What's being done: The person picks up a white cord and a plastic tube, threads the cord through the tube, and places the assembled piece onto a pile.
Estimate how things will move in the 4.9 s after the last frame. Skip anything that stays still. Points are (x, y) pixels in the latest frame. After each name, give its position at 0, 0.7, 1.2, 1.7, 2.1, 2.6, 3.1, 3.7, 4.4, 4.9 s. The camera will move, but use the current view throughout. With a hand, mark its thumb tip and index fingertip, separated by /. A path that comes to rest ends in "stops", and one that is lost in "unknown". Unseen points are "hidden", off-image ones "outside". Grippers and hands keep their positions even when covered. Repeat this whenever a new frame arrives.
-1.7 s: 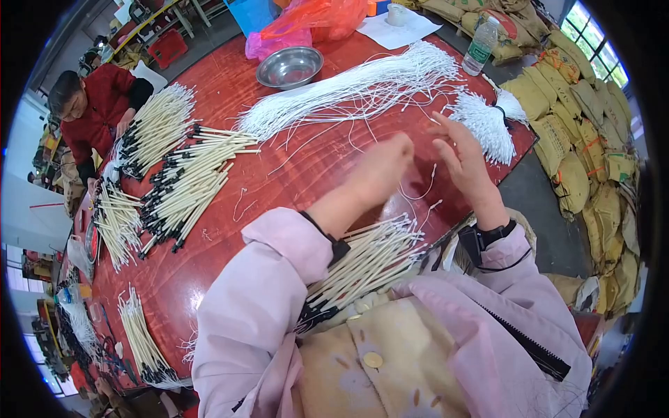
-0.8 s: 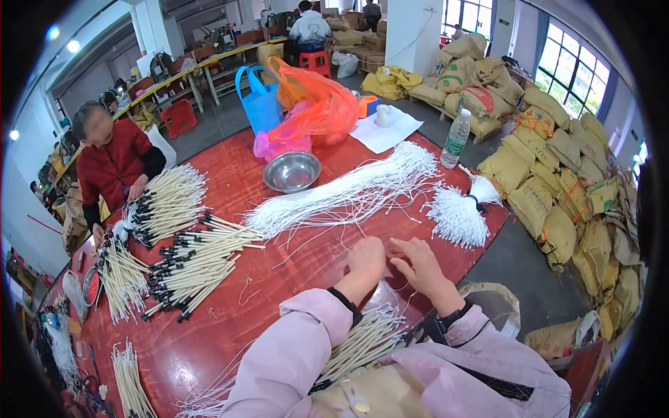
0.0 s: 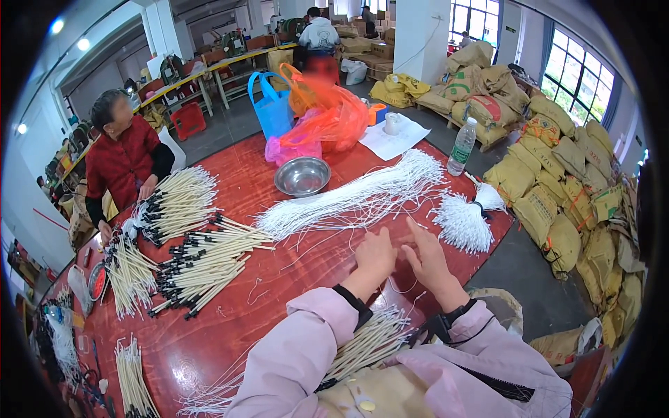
white cord: (402, 289) (388, 279) (385, 270) (348, 249) (327, 266) (312, 272) (318, 288) (319, 280) stops
left hand: (389, 248)/(381, 237) (390, 216)/(386, 206) (377, 235)/(373, 227) (290, 263)/(291, 271) (242, 297)/(242, 301) (232, 336)/(232, 341) (234, 340)/(228, 341) outside (385, 402)/(374, 386) (446, 398)/(431, 393)
right hand: (405, 249)/(409, 218) (404, 240)/(408, 210) (378, 241)/(374, 232) (364, 251)/(364, 248) (358, 253)/(357, 254) (332, 269)/(319, 245) (344, 287)/(341, 258) (391, 260)/(391, 229) (373, 272)/(369, 245) (368, 285)/(363, 265)

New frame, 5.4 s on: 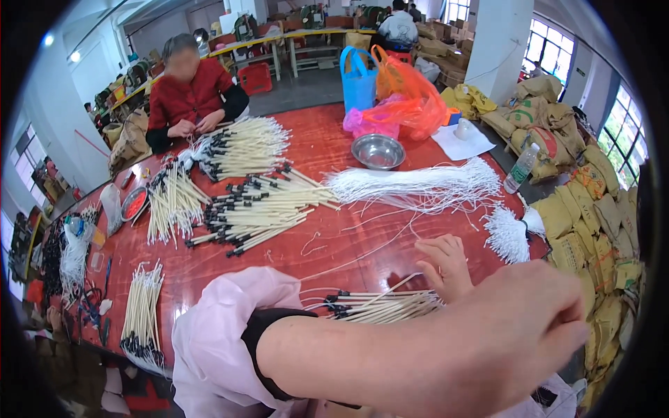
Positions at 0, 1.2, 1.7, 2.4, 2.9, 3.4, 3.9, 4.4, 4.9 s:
white cord: (374, 250) (374, 250) (374, 250) (374, 250) (357, 260) (356, 269) (360, 262) stops
left hand: (532, 350)/(514, 357) (390, 381)/(400, 377) (344, 327)/(350, 316) (282, 279)/(276, 268) (277, 286)/(273, 280) (275, 288)/(273, 286) (275, 289)/(274, 274) (279, 280)/(276, 277) (287, 280)/(284, 274)
right hand: (424, 266)/(423, 247) (417, 260)/(416, 241) (417, 260)/(413, 243) (414, 248)/(404, 230) (398, 253)/(386, 231) (390, 271)/(389, 243) (407, 254)/(399, 226) (399, 268)/(387, 244) (405, 274)/(394, 250)

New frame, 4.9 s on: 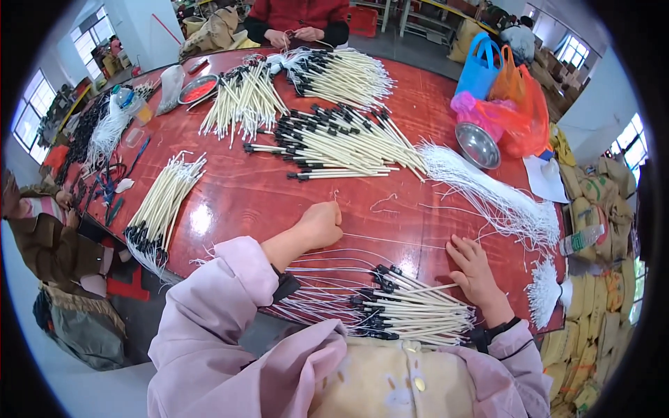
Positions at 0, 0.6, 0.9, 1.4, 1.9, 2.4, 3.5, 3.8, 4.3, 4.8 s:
cream plastic tube with black tip: hidden hidden (351, 173) (348, 175) (281, 225) (282, 225) (285, 224) stops
left hand: (335, 228)/(334, 220) (375, 119)/(368, 111) (353, 170)/(353, 167) (356, 171)/(358, 166) (303, 226)/(303, 222) (305, 226)/(305, 222) unknown

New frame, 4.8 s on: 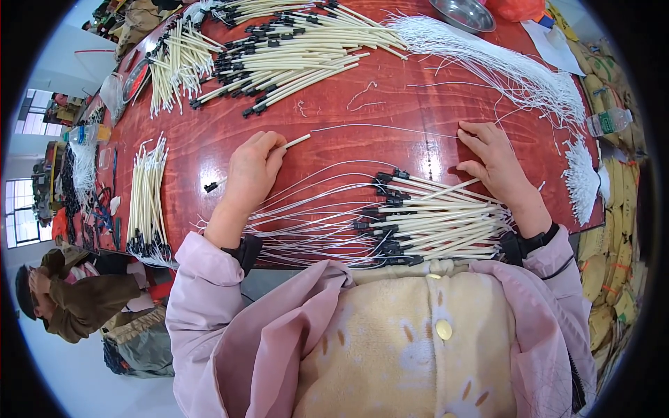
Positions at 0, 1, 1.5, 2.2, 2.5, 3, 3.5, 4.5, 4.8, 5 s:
white cord: (402, 129) (401, 128) (401, 128) (426, 135) (456, 145) (489, 114) (280, 125) hidden hidden hidden
cream plastic tube with black tip: (258, 160) (254, 147) (254, 144) (320, 131) (393, 143) (385, 145) (425, 128) hidden hidden hidden
white cord: (458, 83) (458, 83) (458, 83) (458, 83) (458, 83) (458, 83) (458, 83) (473, 100) (455, 127) (440, 127)
left hand: (283, 148)/(282, 144) (280, 138)/(280, 132) (281, 137)/(281, 131) (350, 131)/(348, 129) (409, 141)/(409, 132) (329, 151)/(317, 153) (188, 142)/(187, 147) (421, 99)/(420, 90) (383, 137)/(387, 129) (348, 149)/(351, 143)
right hand: (462, 168)/(463, 132) (465, 164)/(463, 133) (466, 161)/(463, 132) (464, 164)/(459, 132) (448, 159)/(441, 115) (431, 152)/(430, 144) (479, 147)/(483, 146) (476, 175)/(482, 140) (476, 168)/(480, 130) (473, 154)/(476, 113)

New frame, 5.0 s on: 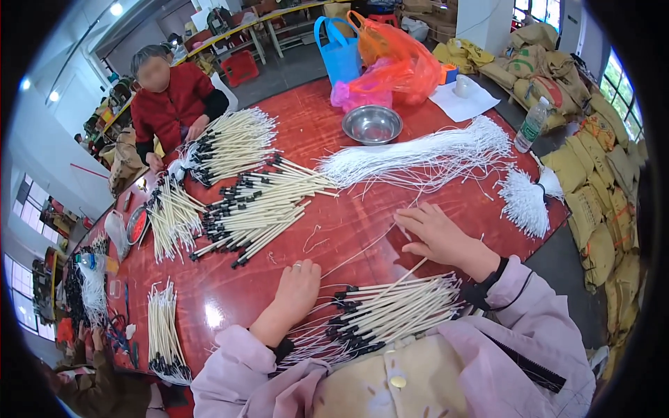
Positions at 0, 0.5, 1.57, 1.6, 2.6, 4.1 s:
white cord: (376, 240) (376, 242) (372, 240) (370, 243) (369, 252) (363, 250)
cream plastic tube with black tip: hidden hidden hidden hidden (269, 236) (253, 305)
left hand: (313, 280)/(314, 274) (311, 283)/(312, 278) (305, 275)/(303, 275) (306, 275)/(304, 274) (264, 227)/(266, 220) (284, 292)/(286, 283)
right hand: (407, 250)/(398, 217) (409, 244)/(402, 210) (405, 242)/(400, 206) (405, 246)/(398, 211) (414, 264)/(409, 228) (406, 261)/(405, 227)

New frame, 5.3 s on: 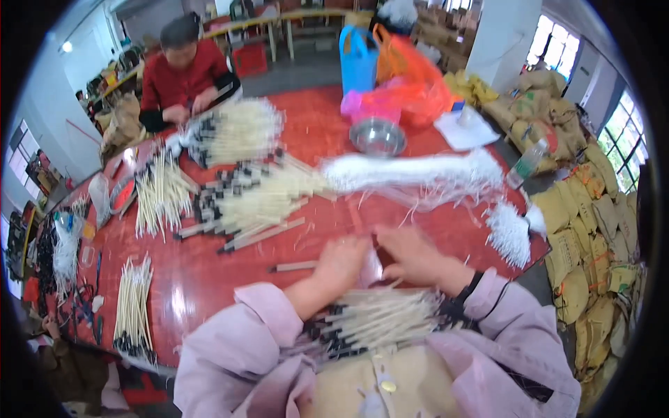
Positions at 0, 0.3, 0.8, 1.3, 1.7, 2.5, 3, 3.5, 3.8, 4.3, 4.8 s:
white cord: (408, 214) (386, 239) (427, 235) (428, 236) (242, 284) hidden hidden hidden hidden hidden hidden
cream plastic tube with black tip: (319, 264) (319, 255) (326, 262) (335, 268) (364, 280) hidden hidden hidden hidden hidden hidden
white cord: hidden hidden hidden hidden hidden (374, 189) (382, 227) (357, 240) (353, 243) (368, 257) (357, 259)
left hand: (355, 256)/(359, 248) (266, 245)/(262, 231) (278, 271)/(278, 265) (275, 276)/(277, 269) (152, 285)/(153, 286) (351, 217)/(346, 209) (328, 253)/(325, 249) (283, 276)/(283, 272) (279, 277)/(278, 274) stops
right hand: (384, 274)/(384, 240) (386, 252)/(380, 224) (363, 258)/(365, 256) (374, 258)/(379, 258) (416, 275)/(421, 273) (419, 263)/(418, 235) (421, 267)/(417, 238) (395, 244)/(390, 216) (384, 245)/(379, 220) (411, 245)/(407, 220) (401, 278)/(395, 250)

